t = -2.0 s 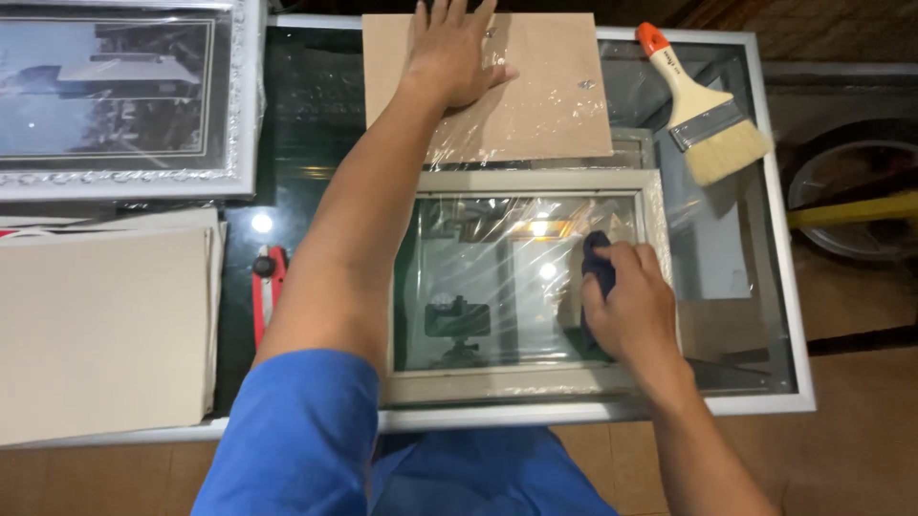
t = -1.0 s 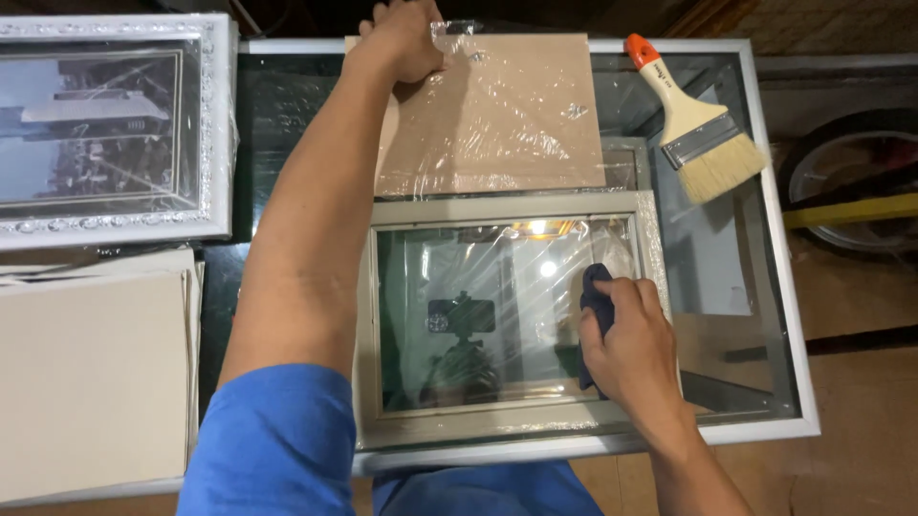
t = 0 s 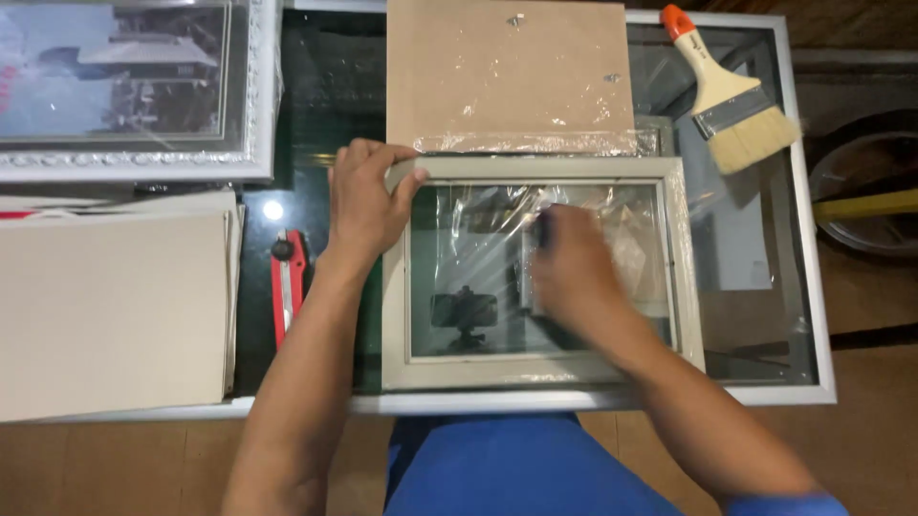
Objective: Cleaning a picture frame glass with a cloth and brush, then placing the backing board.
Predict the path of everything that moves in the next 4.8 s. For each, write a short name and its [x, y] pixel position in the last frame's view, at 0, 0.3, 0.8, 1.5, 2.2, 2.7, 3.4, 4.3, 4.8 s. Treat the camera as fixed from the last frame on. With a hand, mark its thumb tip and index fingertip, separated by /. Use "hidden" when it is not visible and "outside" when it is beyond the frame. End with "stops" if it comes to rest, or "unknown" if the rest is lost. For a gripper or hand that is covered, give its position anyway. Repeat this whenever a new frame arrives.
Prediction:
dark blue cloth: [545, 232] [502, 220] [411, 192] [437, 233] [420, 201] [622, 246] [575, 319] [572, 281] [626, 241]
left hand: [420, 177]/[417, 160] [415, 172]/[413, 162] [404, 162]/[405, 157] [405, 160]/[398, 162] [405, 163]/[398, 164] [398, 163]/[397, 160] [408, 159]/[403, 161] stops
right hand: [535, 255]/[542, 215] [518, 249]/[508, 210] [428, 232]/[418, 204] [443, 279]/[443, 240] [428, 246]/[426, 214] [632, 273]/[619, 235] [591, 346]/[568, 348] [590, 307]/[561, 292] [611, 263]/[612, 224]

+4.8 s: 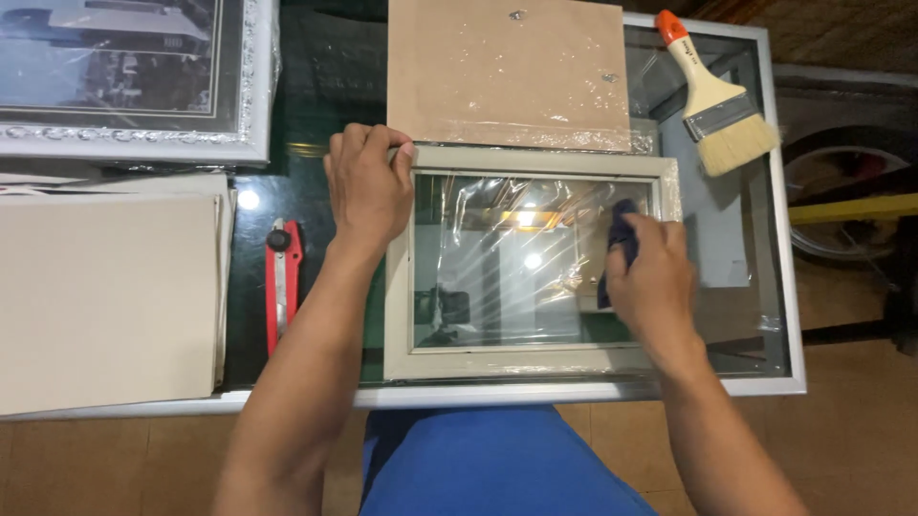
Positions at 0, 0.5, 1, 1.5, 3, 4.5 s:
dark blue cloth: [621, 241] [552, 213] [416, 201] [481, 218] [647, 342] [487, 236]
left hand: [409, 150]/[403, 152] [408, 149]/[401, 152] [406, 151]/[397, 153] [403, 149]/[397, 152] [424, 162]/[397, 148] [428, 163]/[396, 148]
right hand: [606, 262]/[608, 224] [545, 240]/[549, 206] [425, 239]/[425, 207] [490, 243]/[499, 192] [634, 344]/[620, 325] [495, 252]/[497, 233]

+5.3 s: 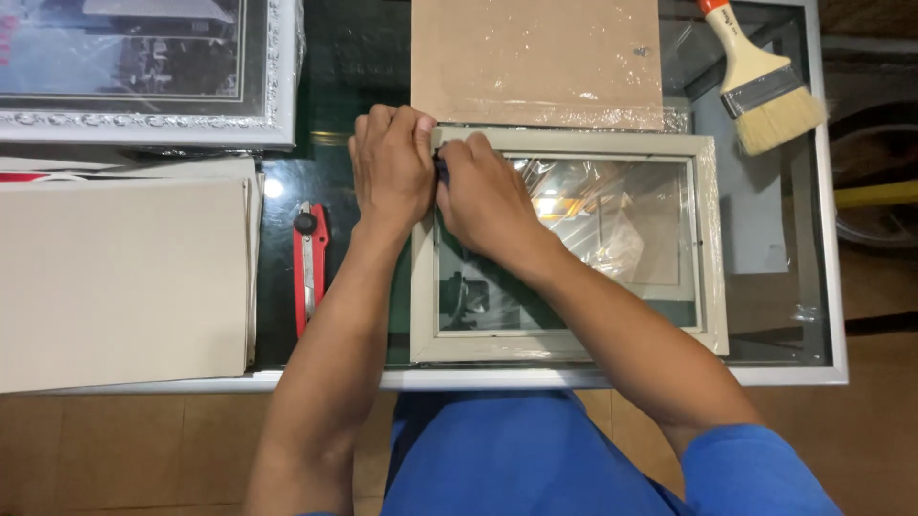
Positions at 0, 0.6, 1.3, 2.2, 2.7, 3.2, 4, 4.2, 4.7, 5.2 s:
dark blue cloth: [442, 169] [662, 200] [663, 212] [696, 288] [496, 286] [474, 238] [531, 175] [693, 181] [812, 238] [830, 221]
left hand: [432, 120]/[425, 130] [447, 129]/[430, 128] [446, 128]/[428, 130] [438, 131]/[429, 128] [447, 133]/[432, 135] [446, 133]/[429, 132] [446, 133]/[428, 132] [448, 132]/[430, 132] [430, 137]/[421, 126] [431, 135]/[419, 124]
right hand: [444, 195]/[449, 167] [631, 209]/[642, 188] [643, 210]/[656, 192] [681, 305]/[665, 285] [529, 318]/[502, 309] [480, 277]/[470, 260] [519, 192]/[522, 179] [660, 185]/[670, 169] [755, 214]/[787, 188] [661, 165]/[673, 132]

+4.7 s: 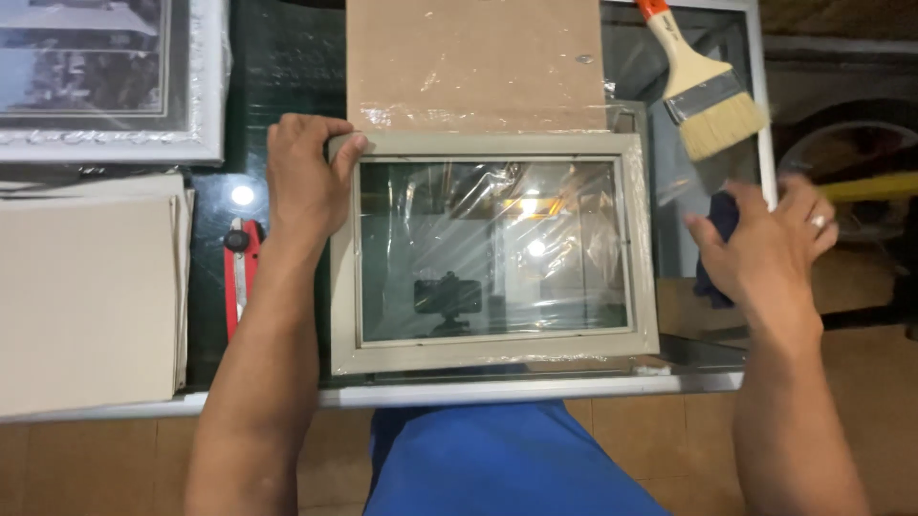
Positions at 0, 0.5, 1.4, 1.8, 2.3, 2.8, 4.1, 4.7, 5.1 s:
paintbrush with orange-tipped handle: [699, 77] [699, 77] [386, 202] [650, 174] [606, 247] [489, 309] [509, 300] [456, 252] [391, 319]
left hand: [354, 141]/[343, 129] [353, 139]/[340, 127] [349, 138]/[342, 137] [340, 136]/[337, 132] [340, 136]/[339, 132] [339, 135]/[337, 131] [348, 139]/[341, 138] [350, 138]/[341, 136] [335, 135]/[335, 129]
right hand: [690, 214]/[721, 187] [595, 166]/[608, 132] [370, 273]/[385, 184] [620, 234]/[633, 158] [595, 314]/[597, 232] [493, 374]/[472, 300] [515, 314]/[518, 299] [458, 281]/[480, 274] [404, 334]/[408, 314]

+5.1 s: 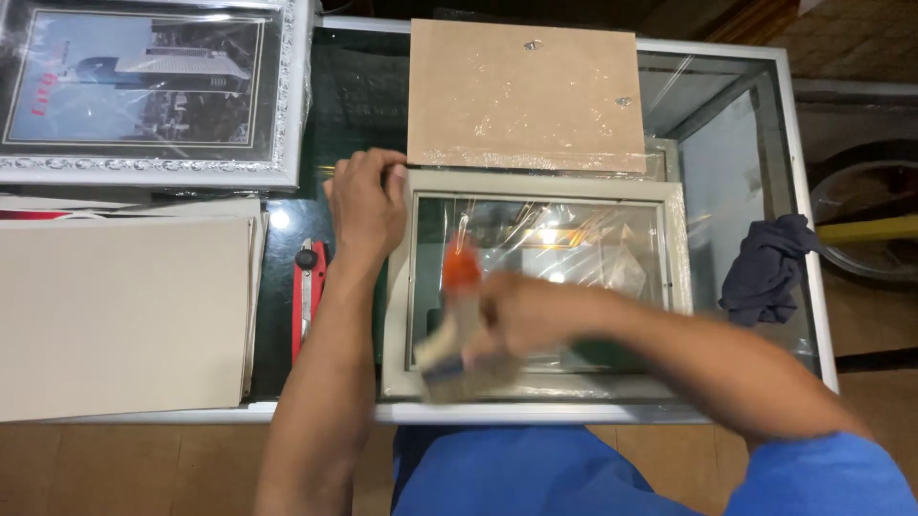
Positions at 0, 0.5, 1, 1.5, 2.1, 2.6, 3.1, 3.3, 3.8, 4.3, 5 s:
paintbrush with orange-tipped handle: [462, 338] [460, 442] [503, 212] [538, 266] [574, 292] [742, 242] [624, 227] [605, 359] [494, 351] [548, 293] [726, 132]
grey-beige paper sheet: [122, 317] [122, 317] [122, 317] [122, 317] [122, 317] [122, 317] [122, 317] [122, 317] [122, 317] [122, 317] [104, 307]
left hand: [403, 172]/[403, 166] [400, 166]/[396, 157] [413, 163]/[402, 171] [434, 180]/[411, 170] [435, 185]/[409, 168] [434, 183]/[410, 166] [432, 184]/[405, 168] [433, 184]/[407, 168] [414, 170]/[402, 163] [405, 152]/[391, 133] [13, 276]/[35, 298]
right hand: [470, 353]/[470, 335] [487, 423]/[441, 403] [490, 225]/[493, 161] [516, 281]/[524, 212] [550, 313]/[542, 281] [715, 247]/[714, 203] [622, 256]/[607, 241] [626, 367]/[566, 345] [512, 354]/[469, 358] [573, 294]/[572, 259] [671, 160]/[678, 130]

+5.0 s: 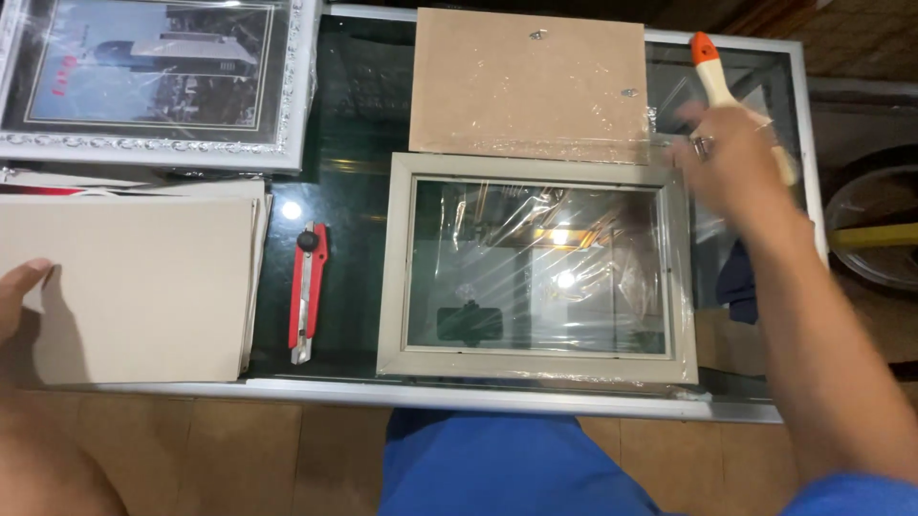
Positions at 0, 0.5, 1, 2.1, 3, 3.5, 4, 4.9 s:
grey-beige paper sheet: [122, 290] [186, 264] [306, 217] [662, 211] [564, 251] [532, 267] stops
cream paper sheet: hidden hidden hidden [141, 321] [168, 309] stops
clear plastic film: [532, 107] [532, 107] [532, 107] [532, 107] [532, 107] [532, 107] [543, 111] [564, 134]
right hand: [676, 147]/[684, 116] [642, 186]/[655, 149] [586, 320]/[547, 199] [788, 277]/[807, 251] [704, 282]/[726, 240] [626, 293]/[652, 252] [639, 139]/[662, 108] [707, 210]/[714, 169]

